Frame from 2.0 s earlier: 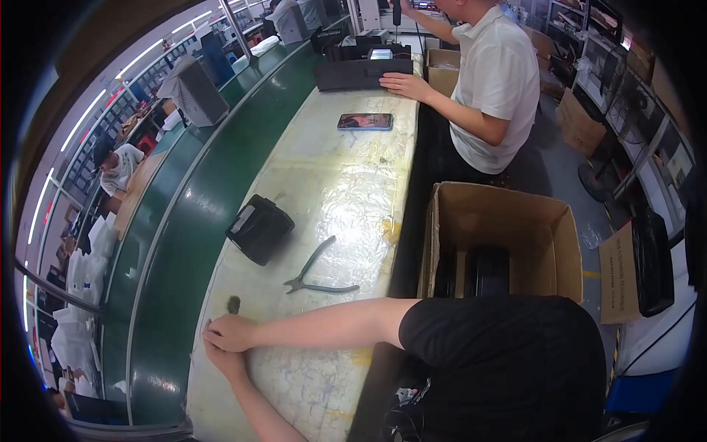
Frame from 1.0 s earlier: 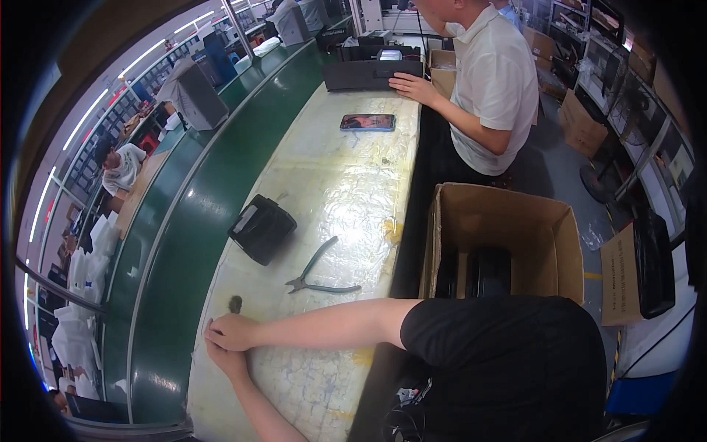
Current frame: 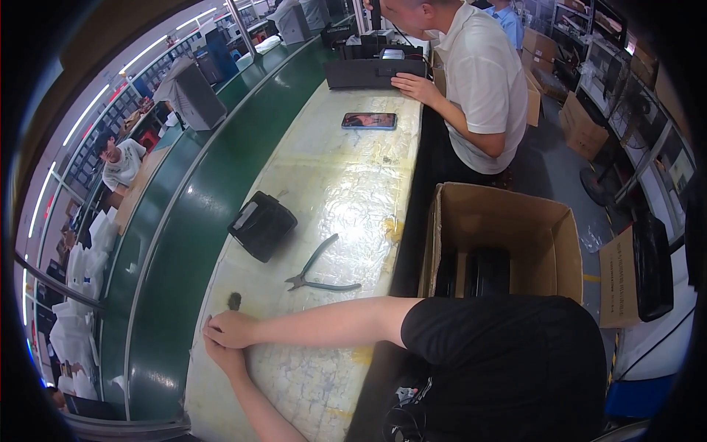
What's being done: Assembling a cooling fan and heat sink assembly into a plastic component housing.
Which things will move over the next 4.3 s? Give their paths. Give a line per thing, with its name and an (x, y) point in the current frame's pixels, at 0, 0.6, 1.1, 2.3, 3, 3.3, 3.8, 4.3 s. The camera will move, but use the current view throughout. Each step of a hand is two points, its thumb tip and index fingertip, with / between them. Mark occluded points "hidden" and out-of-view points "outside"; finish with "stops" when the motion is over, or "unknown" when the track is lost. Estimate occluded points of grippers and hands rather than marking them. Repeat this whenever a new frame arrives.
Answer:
left hand: (223, 325)/(208, 316) (193, 339)/(167, 334) unknown

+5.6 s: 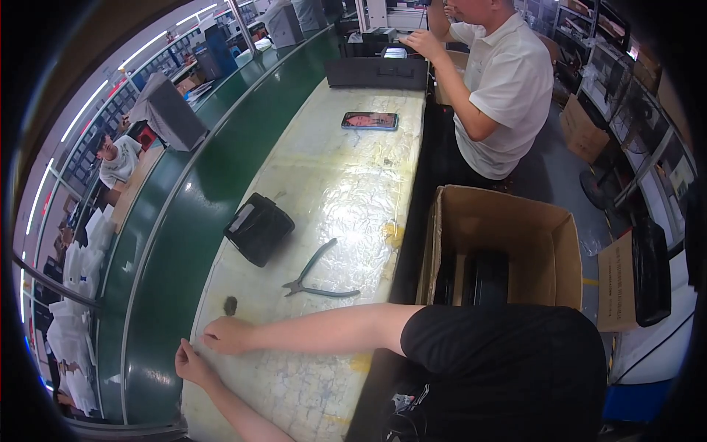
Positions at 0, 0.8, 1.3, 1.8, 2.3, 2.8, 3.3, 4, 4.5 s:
left hand: (182, 340)/(186, 343) (183, 339)/(188, 343) (184, 339)/(189, 343) (184, 338)/(190, 342) (177, 340)/(198, 348) (194, 355)/(184, 338) (190, 354)/(186, 341) stops

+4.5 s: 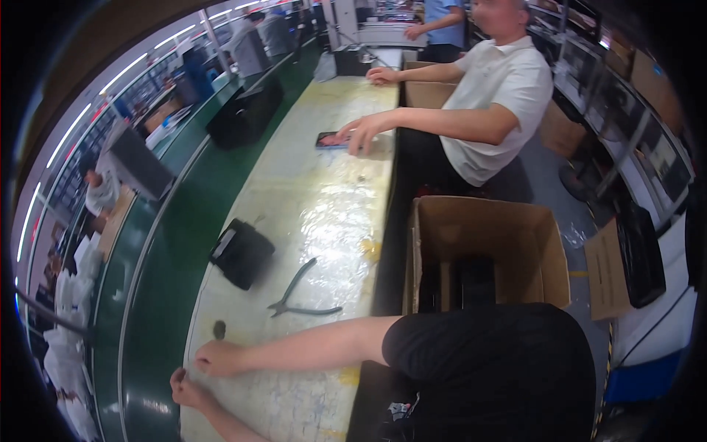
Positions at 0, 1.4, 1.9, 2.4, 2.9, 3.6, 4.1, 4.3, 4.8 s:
left hand: (184, 379)/(180, 368) (187, 375)/(186, 367) (188, 377)/(185, 368) (191, 374)/(188, 363) (191, 355)/(196, 360) stops

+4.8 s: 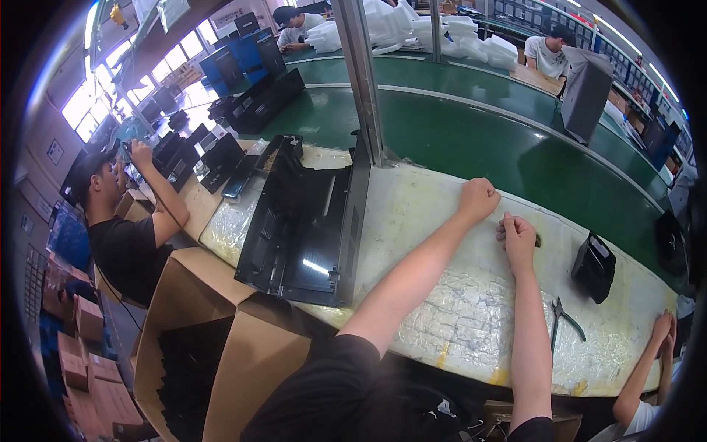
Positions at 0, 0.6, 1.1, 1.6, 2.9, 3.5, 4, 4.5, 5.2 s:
black plastic housing shell: (307, 227) (307, 227) (307, 227) (307, 227) (320, 218) (467, 348) outside outside outside
left hand: (494, 194)/(487, 198) (488, 191)/(482, 195) (487, 191)/(484, 192) (538, 184)/(529, 187) (433, 248)/(417, 237) (385, 295)/(352, 254) (514, 433)/(502, 432) outside outside
right hand: (507, 213)/(500, 225) (503, 216)/(497, 226) (503, 215)/(499, 223) (509, 212)/(503, 222) (373, 193)/(353, 200) (538, 430)/(514, 373) outside outside outside

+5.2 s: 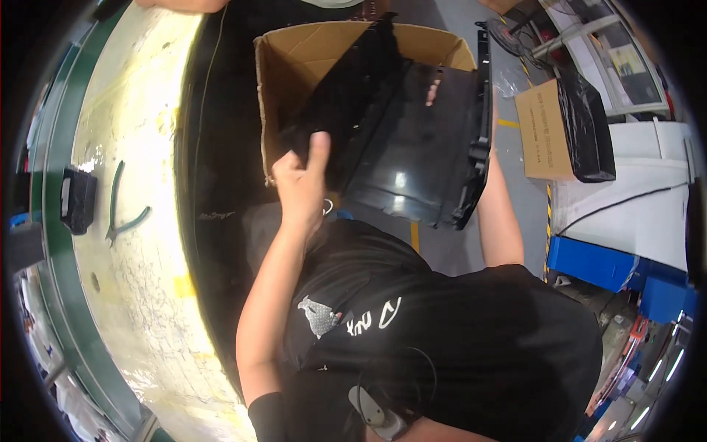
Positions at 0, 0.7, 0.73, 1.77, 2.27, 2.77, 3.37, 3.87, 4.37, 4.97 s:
black plastic housing shell: (403, 138) (395, 93) (393, 95) (320, 136) (308, 140) (324, 145) hidden hidden hidden hidden
left hand: (317, 139)/(319, 167) (246, 331)/(249, 314) (240, 341)/(246, 318) (215, 410)/(230, 393) (220, 413)/(238, 399) (224, 410)/(241, 400) (216, 390)/(210, 374) (113, 339)/(124, 336) stops
right hand: (494, 83)/(441, 80) (419, 44)/(424, 47) (410, 49)/(417, 50) (295, 127)/(327, 104) (290, 132)/(313, 120) (302, 135)/(303, 136) (312, 140)/(271, 159) (93, 331)/(102, 334) (105, 337)/(116, 342) (100, 332)/(113, 341)

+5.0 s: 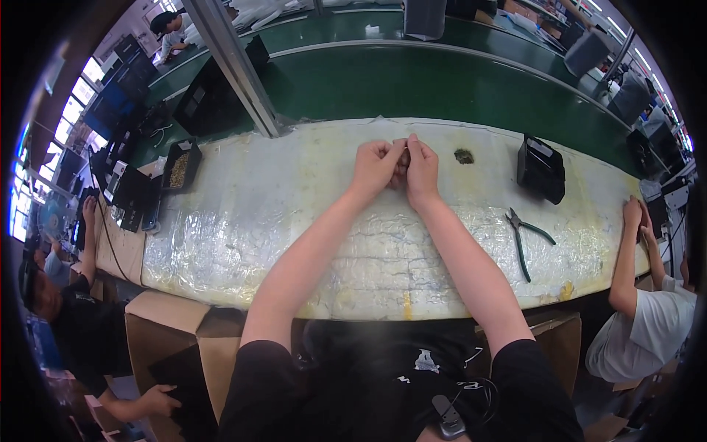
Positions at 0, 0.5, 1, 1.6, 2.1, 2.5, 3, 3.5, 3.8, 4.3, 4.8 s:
black plastic housing shell: (215, 91) (227, 90) (241, 78) (318, 61) (355, 58) (375, 129) (512, 409) (514, 406) (511, 365) (486, 338) (487, 339)
left hand: (401, 142)/(400, 161) (281, 62)/(260, 47) (263, 62)/(256, 57) (279, 39)/(251, 56) (328, 53)/(330, 60) (292, 143)/(311, 124) (495, 373)/(514, 377) (409, 352)/(414, 342) (327, 292)/(352, 291) (310, 275)/(325, 278) (312, 279)/(326, 280)
right hand: (413, 135)/(396, 145) (391, 146)/(379, 159) (376, 150)/(368, 161) (366, 151)/(362, 163) (380, 136)/(375, 147) (553, 254)/(571, 183) outside/(524, 400) (524, 429)/(521, 420) (512, 383)/(509, 379) (476, 357)/(481, 354) (465, 355)/(476, 349)

